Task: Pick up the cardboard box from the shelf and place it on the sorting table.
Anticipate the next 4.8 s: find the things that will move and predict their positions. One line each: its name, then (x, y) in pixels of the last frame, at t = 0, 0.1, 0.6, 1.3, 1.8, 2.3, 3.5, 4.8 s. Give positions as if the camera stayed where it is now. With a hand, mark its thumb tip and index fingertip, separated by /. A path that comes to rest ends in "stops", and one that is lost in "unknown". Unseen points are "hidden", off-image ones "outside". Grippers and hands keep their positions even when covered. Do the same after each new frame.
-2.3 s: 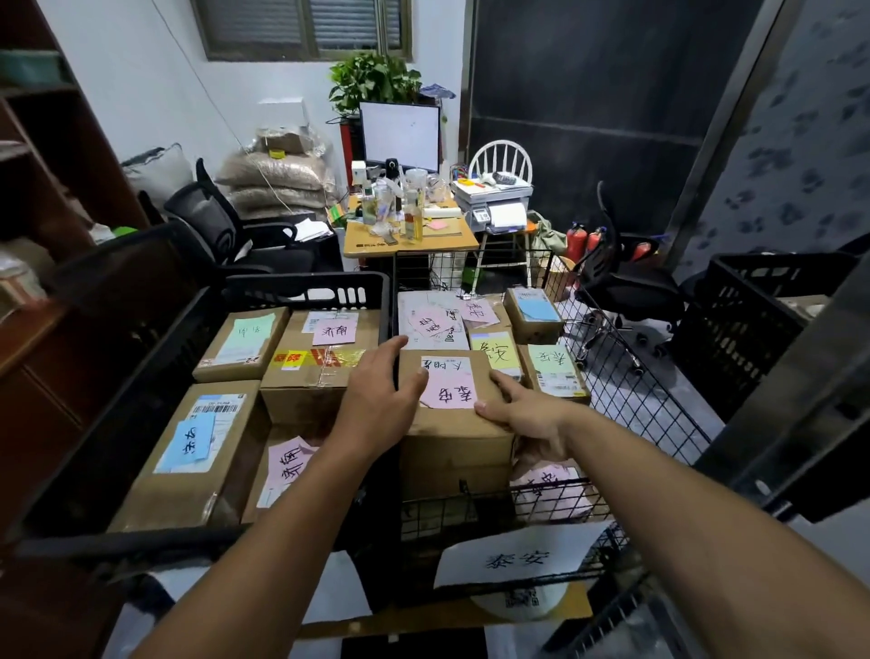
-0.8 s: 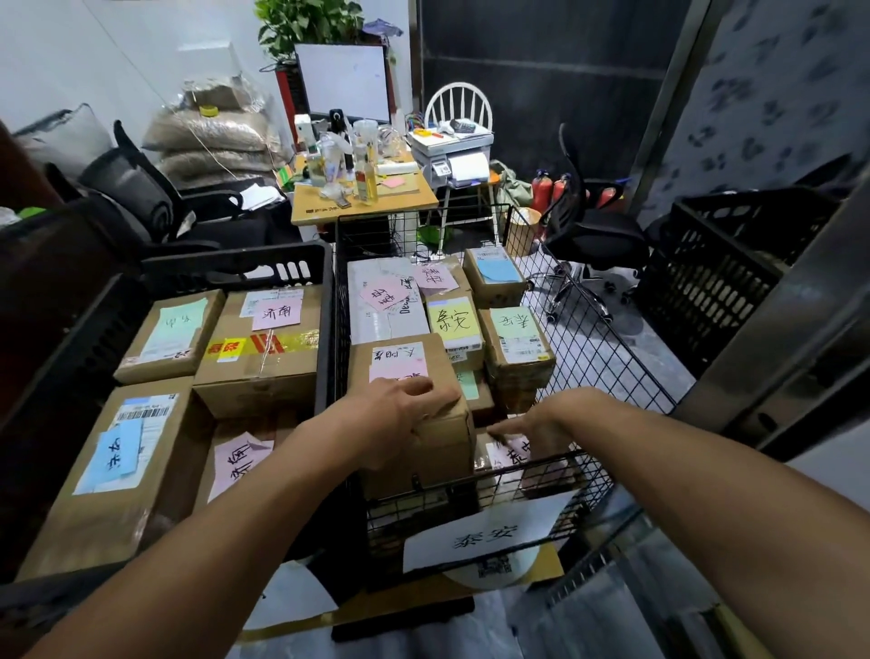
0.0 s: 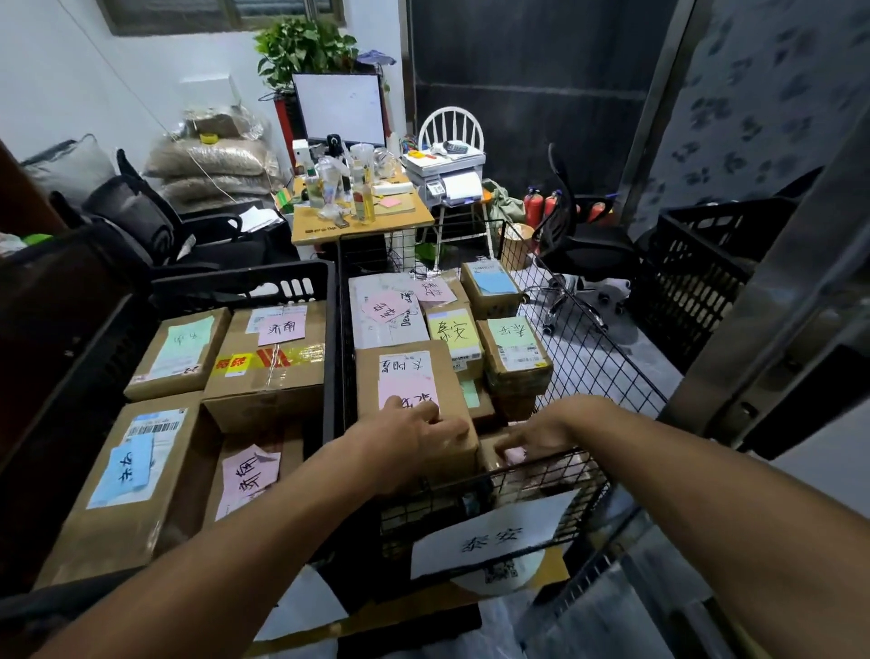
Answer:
left hand: (409, 459)/(464, 420) (418, 467)/(466, 435) (429, 423)/(433, 392) (449, 450)/(473, 404) outside unknown
right hand: (523, 469)/(500, 444) (525, 475)/(488, 444) (456, 391)/(463, 366) (546, 506)/(585, 470) unknown

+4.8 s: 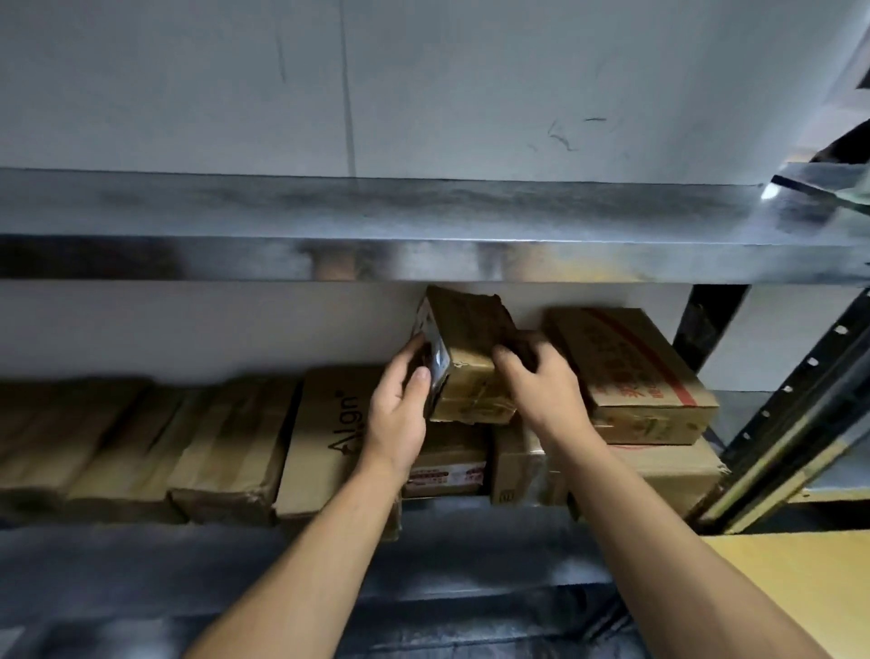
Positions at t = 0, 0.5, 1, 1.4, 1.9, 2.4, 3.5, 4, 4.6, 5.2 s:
small cardboard box with blue note: (466, 356) (228, 409) outside outside outside outside outside outside outside outside
left hand: (427, 368)/(428, 341) (215, 448)/(176, 404) outside outside outside unknown
right hand: (496, 344)/(502, 337) (298, 408)/(285, 400) outside outside outside outside outside outside outside outside

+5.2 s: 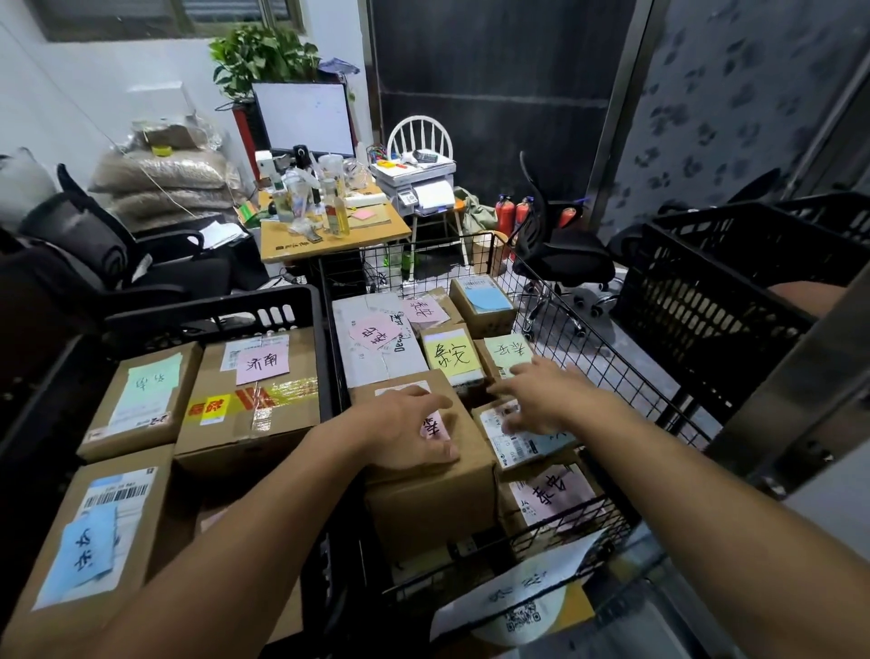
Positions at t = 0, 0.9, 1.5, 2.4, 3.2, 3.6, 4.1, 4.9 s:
large cardboard box with pink note: (428, 459) (428, 459) (438, 481) (377, 468) hidden hidden hidden hidden
small cardboard box with blue note: (523, 432) (526, 424) (527, 435) (530, 470) hidden hidden hidden hidden
left hand: (460, 448)/(454, 395) (455, 490)/(456, 413) (460, 471)/(468, 415) (532, 574)/(553, 492) unknown
right hand: (502, 426)/(486, 381) (514, 430)/(492, 378) (489, 400)/(494, 375) outside/(707, 612) unknown

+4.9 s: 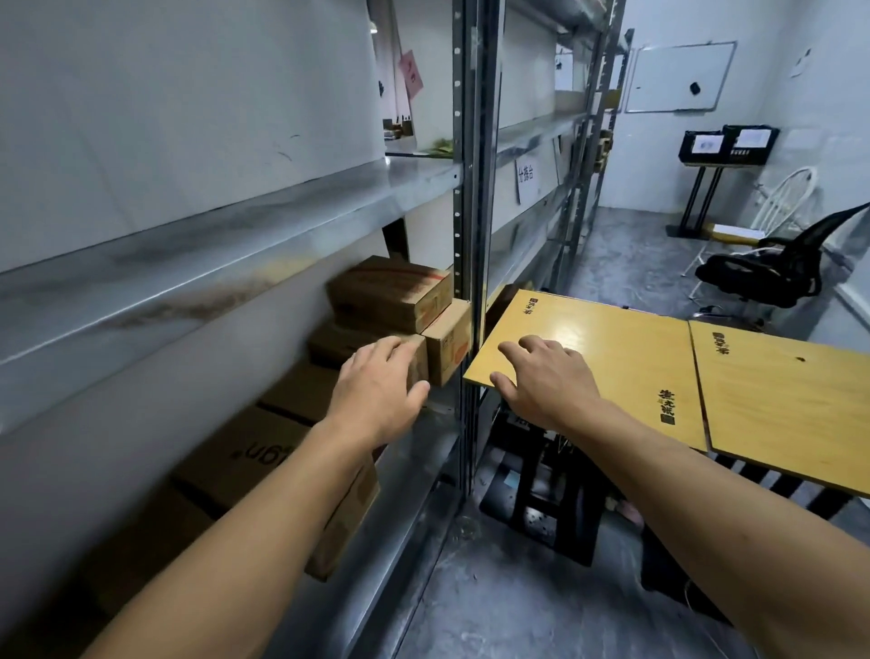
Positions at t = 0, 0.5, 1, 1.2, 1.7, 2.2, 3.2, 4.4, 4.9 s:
cardboard box with red stripe and green note: (391, 292) (396, 284) (388, 294) (397, 288) (428, 302) (418, 349) outside hidden hidden
left hand: (426, 374)/(415, 334) (416, 295)/(399, 276) (406, 296)/(384, 291) (414, 291)/(394, 286) (434, 323)/(401, 310) (454, 393)/(433, 369) outside unknown
right hand: (492, 370)/(502, 347) (437, 273)/(438, 260) (420, 274)/(419, 272) (427, 270)/(423, 265) (478, 300)/(473, 294) (483, 367)/(456, 341) (596, 620)/(511, 576) unknown

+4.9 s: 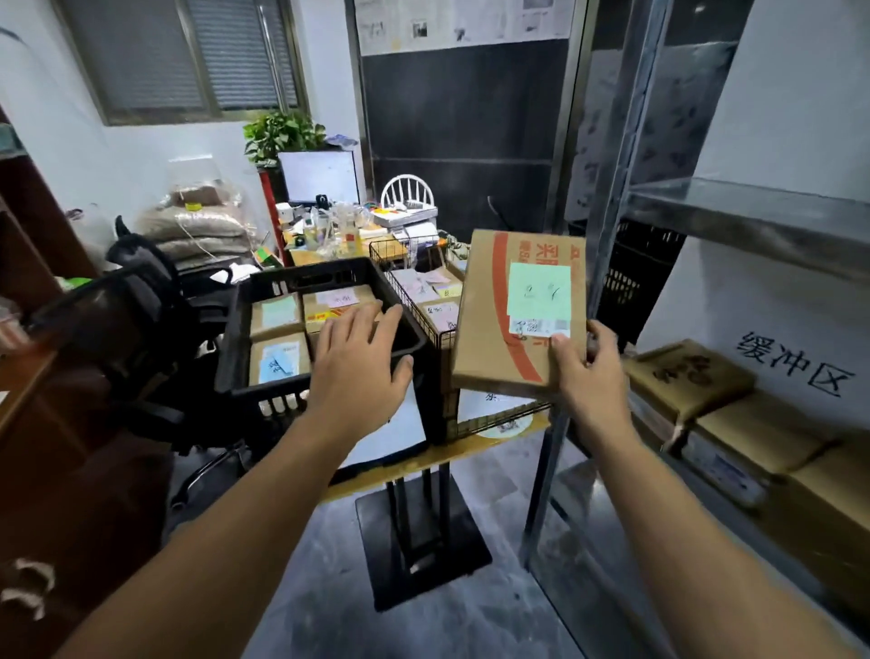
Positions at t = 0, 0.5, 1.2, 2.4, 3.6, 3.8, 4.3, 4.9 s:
cardboard box with red stripe and green note: (521, 315) (472, 249) (415, 267) stops
cardboard box with black lettering and green note: (682, 387) (682, 387) hidden hidden (677, 377) (652, 380) (644, 368) (640, 361)
left hand: (403, 358)/(390, 314) (418, 288)/(409, 260) (404, 262)/(390, 246) (418, 253)/(412, 235) (630, 380)/(638, 360) (608, 367)/(617, 359) (585, 355)/(598, 331) (615, 378)/(603, 341)
right hand: (557, 333)/(578, 318) (494, 251)/(508, 239) (432, 256)/(438, 254) (460, 256)/(473, 243) (656, 378)/(679, 376) (659, 377)/(685, 376) (650, 378)/(673, 363) (646, 356)/(669, 354)

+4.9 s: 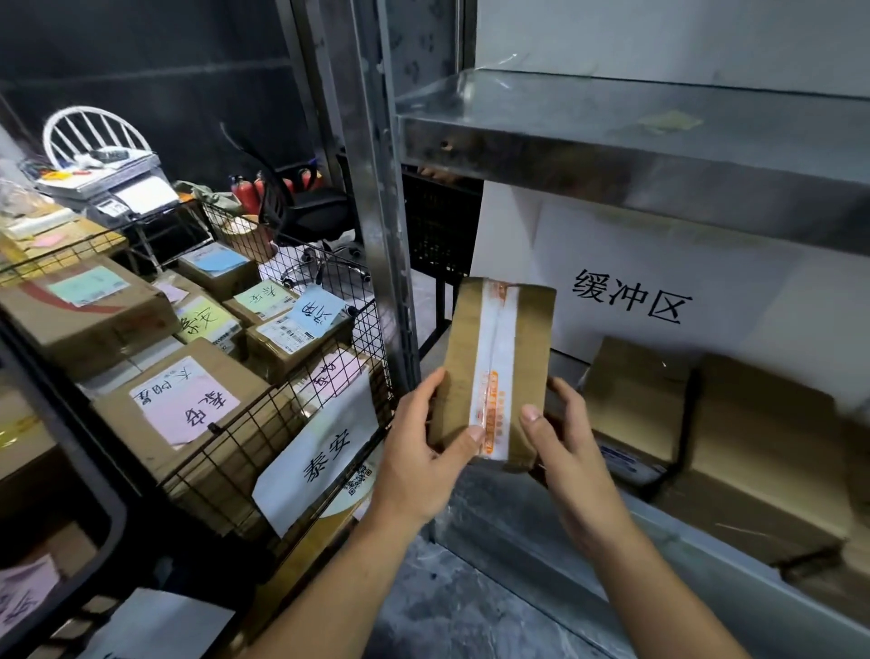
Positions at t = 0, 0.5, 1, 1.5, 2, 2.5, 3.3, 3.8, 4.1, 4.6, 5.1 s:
cardboard box with black lettering and green note: (495, 372) (500, 363) (473, 383) (438, 391) (363, 374) (200, 276) (115, 245) outside outside outside outside
left hand: (478, 430)/(441, 369) (440, 391)/(439, 363) (438, 439)/(412, 383) (395, 448)/(365, 387) (311, 438)/(284, 366) (150, 377)/(122, 305) (21, 229)/outside outside outside outside outside
right hand: (518, 410)/(535, 370) (542, 423)/(562, 376) (547, 420)/(538, 390) (455, 452)/(504, 395) (380, 449)/(439, 380) (246, 327)/(290, 259) (166, 239)/(157, 207) outside outside outside outside

